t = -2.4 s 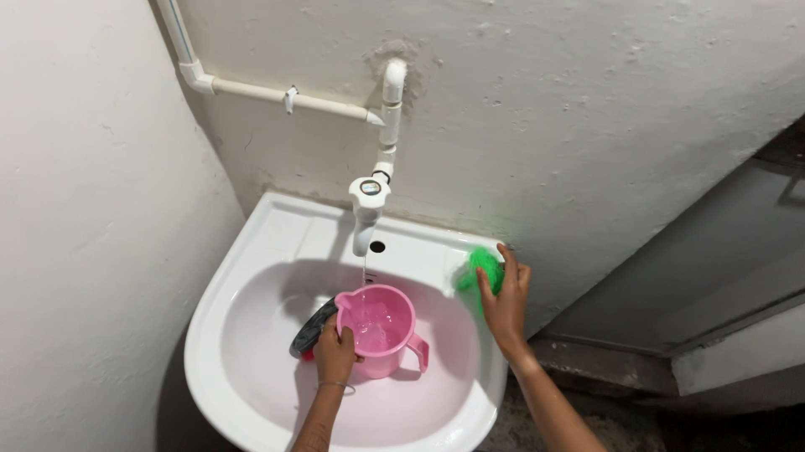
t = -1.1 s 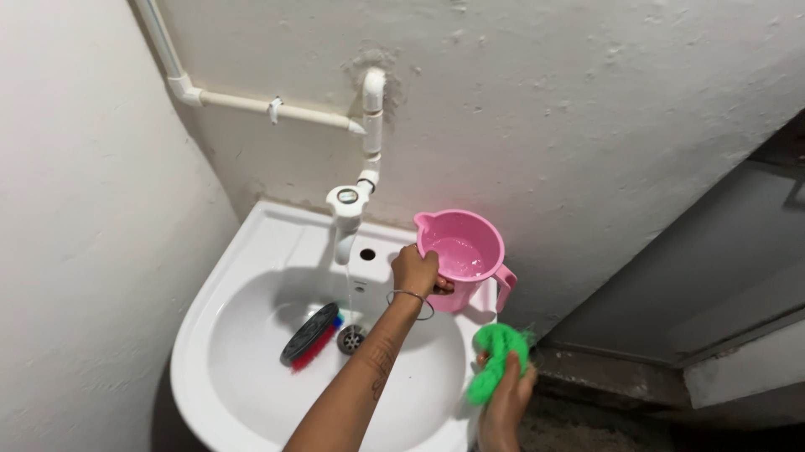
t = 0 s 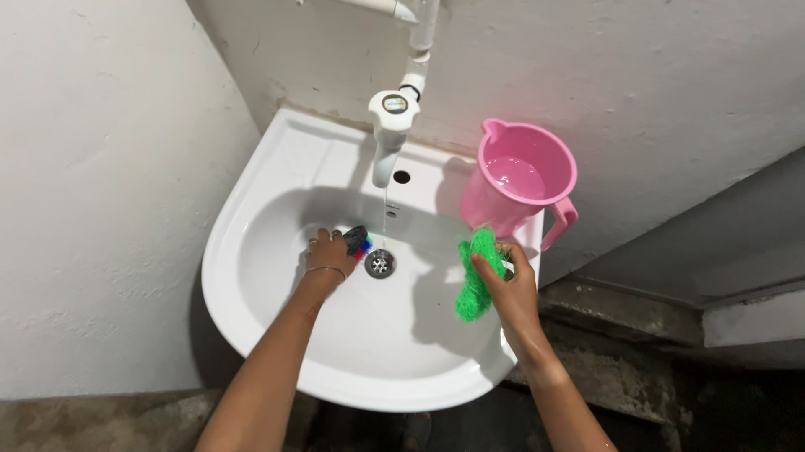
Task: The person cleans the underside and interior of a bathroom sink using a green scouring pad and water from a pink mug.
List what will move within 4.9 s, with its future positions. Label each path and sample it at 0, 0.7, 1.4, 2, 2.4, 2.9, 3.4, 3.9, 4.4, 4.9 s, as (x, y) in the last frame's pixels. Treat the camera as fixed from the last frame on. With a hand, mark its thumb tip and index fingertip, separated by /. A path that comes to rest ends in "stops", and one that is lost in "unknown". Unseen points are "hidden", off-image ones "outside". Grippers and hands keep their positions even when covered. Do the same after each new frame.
green scouring pad: (478, 272) (449, 277) (432, 294) (433, 263) (427, 267) (355, 274) (376, 248) (399, 254) (407, 256) (417, 265)
dark scrub brush with red and blue bristles: (348, 244) (407, 242) (398, 182) (406, 178) stops
left hand: (355, 260)/(338, 238) (405, 263)/(412, 233) (398, 223)/(415, 182) (283, 269)/(275, 226) (273, 259)/(263, 220) (252, 264)/(261, 221) (249, 274)/(261, 230) (254, 277)/(264, 234) stops
right hand: (474, 258)/(481, 252) (445, 262)/(450, 257) (418, 285)/(434, 269) (412, 295)/(413, 281) (406, 288)/(412, 273) (353, 288)/(352, 270) (365, 273)/(365, 255) (389, 274)/(395, 262) (398, 274)/(400, 268) (425, 276)/(416, 261)

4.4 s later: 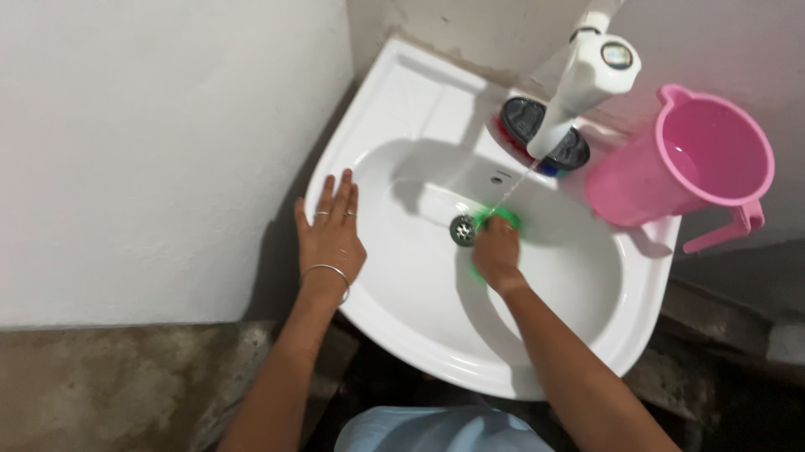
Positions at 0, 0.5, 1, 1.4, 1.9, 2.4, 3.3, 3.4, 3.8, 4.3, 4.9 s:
green scouring pad: (497, 222) (512, 234) (512, 247) (509, 247) (513, 246) (505, 239) (488, 249) (504, 234) (498, 218) (507, 228) (506, 213)
left hand: (341, 236)/(354, 186) (345, 235)/(358, 187) (339, 240)/(351, 194) (341, 243)/(353, 198) (338, 243)/(346, 200) (341, 242)/(349, 203) (340, 234)/(348, 196) (340, 232)/(346, 194) (344, 231)/(350, 192) stops
right hand: (485, 242)/(485, 234) (520, 249)/(512, 230) (515, 238)/(519, 239) (515, 239)/(513, 241) (509, 235)/(512, 236) (499, 222)/(505, 223) (501, 267)/(481, 246) (510, 247)/(495, 227) (506, 244)/(483, 218) (503, 253)/(489, 222) (493, 221)/(511, 200)

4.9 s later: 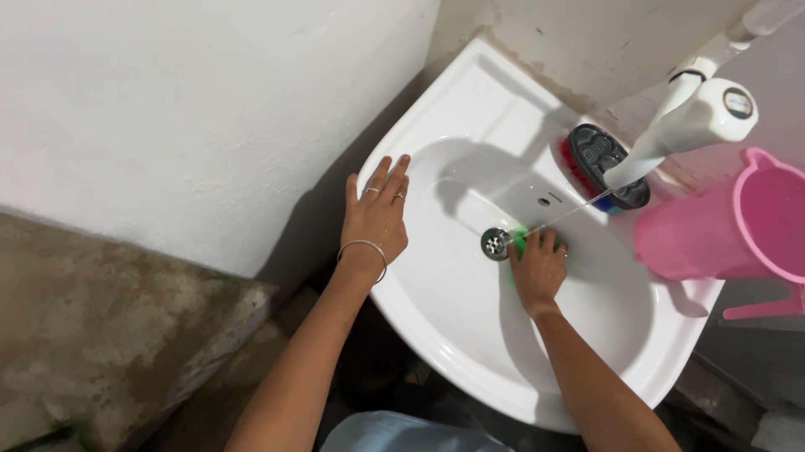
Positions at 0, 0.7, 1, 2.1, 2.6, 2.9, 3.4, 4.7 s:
green scouring pad: (523, 244) (517, 235) (514, 235) (508, 254) (496, 250) (499, 254) (498, 262) (481, 261)
right hand: (509, 248)/(531, 233) (505, 241)/(522, 230) (505, 243)/(520, 232) (500, 270)/(491, 251) (493, 270)/(484, 248) (500, 274)/(484, 256) (504, 265)/(492, 249) (478, 265)/(476, 246)

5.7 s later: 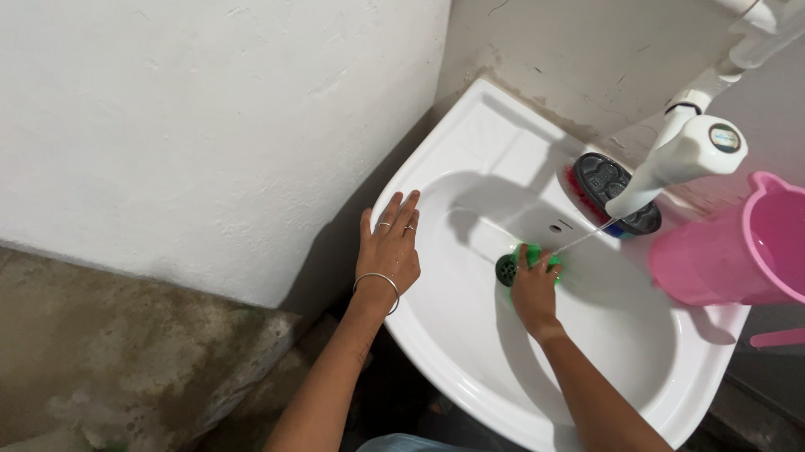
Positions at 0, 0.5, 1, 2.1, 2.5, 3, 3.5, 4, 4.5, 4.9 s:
green scouring pad: (535, 257) (457, 246) (465, 289) (447, 243) (438, 254) (457, 232) (447, 212) (438, 223) stops
right hand: (528, 277)/(527, 246) (448, 267)/(445, 236) (471, 307)/(463, 284) (446, 256)/(452, 214) (444, 271)/(434, 230) (451, 247)/(454, 220) (445, 222)/(462, 196) (446, 184)/(461, 200) (445, 188)/(458, 199) (444, 194)/(463, 200)

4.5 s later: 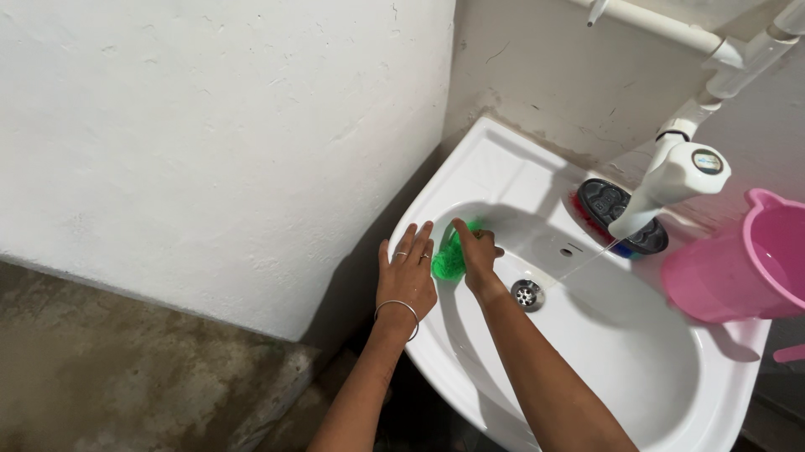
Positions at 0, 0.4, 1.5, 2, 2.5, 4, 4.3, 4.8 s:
green scouring pad: (450, 255) (454, 255) (488, 166) (500, 169) (488, 174) (492, 171) (469, 190) (464, 184)
left hand: (421, 272)/(427, 243) (419, 273)/(426, 242) (409, 277)/(416, 223) stops
right hand: (457, 221)/(471, 232) (457, 228)/(476, 232) (479, 183)/(474, 159) (481, 192)/(482, 164) (465, 198)/(473, 165) (475, 190)/(479, 159) (463, 216)/(459, 182) (456, 215)/(452, 180)

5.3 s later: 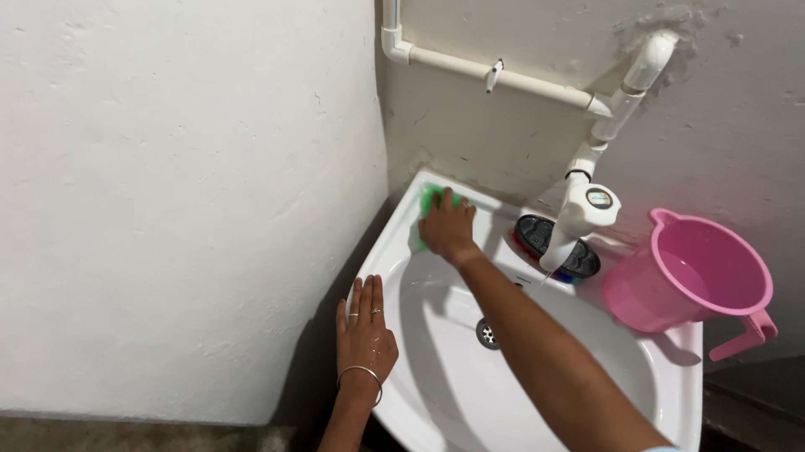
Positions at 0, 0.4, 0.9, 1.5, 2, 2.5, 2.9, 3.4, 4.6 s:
green scouring pad: (436, 202) (431, 189) (460, 190) (469, 219) (490, 220) (475, 233) (476, 215) (425, 229) (395, 277)
left hand: (376, 331)/(374, 280) (379, 331)/(376, 280) (381, 328)/(377, 277) (381, 329)/(381, 278) (386, 328)/(384, 277) (385, 331)/(384, 280) (381, 328)/(383, 277) (386, 326)/(382, 277) (385, 304)/(365, 270)
right hand: (427, 219)/(441, 192) (427, 209)/(429, 180) (442, 213)/(454, 196) (448, 238)/(467, 221) (461, 233)/(487, 214) (451, 235)/(467, 233) (443, 236)/(462, 235) (437, 253)/(416, 230) (388, 316)/(379, 295)

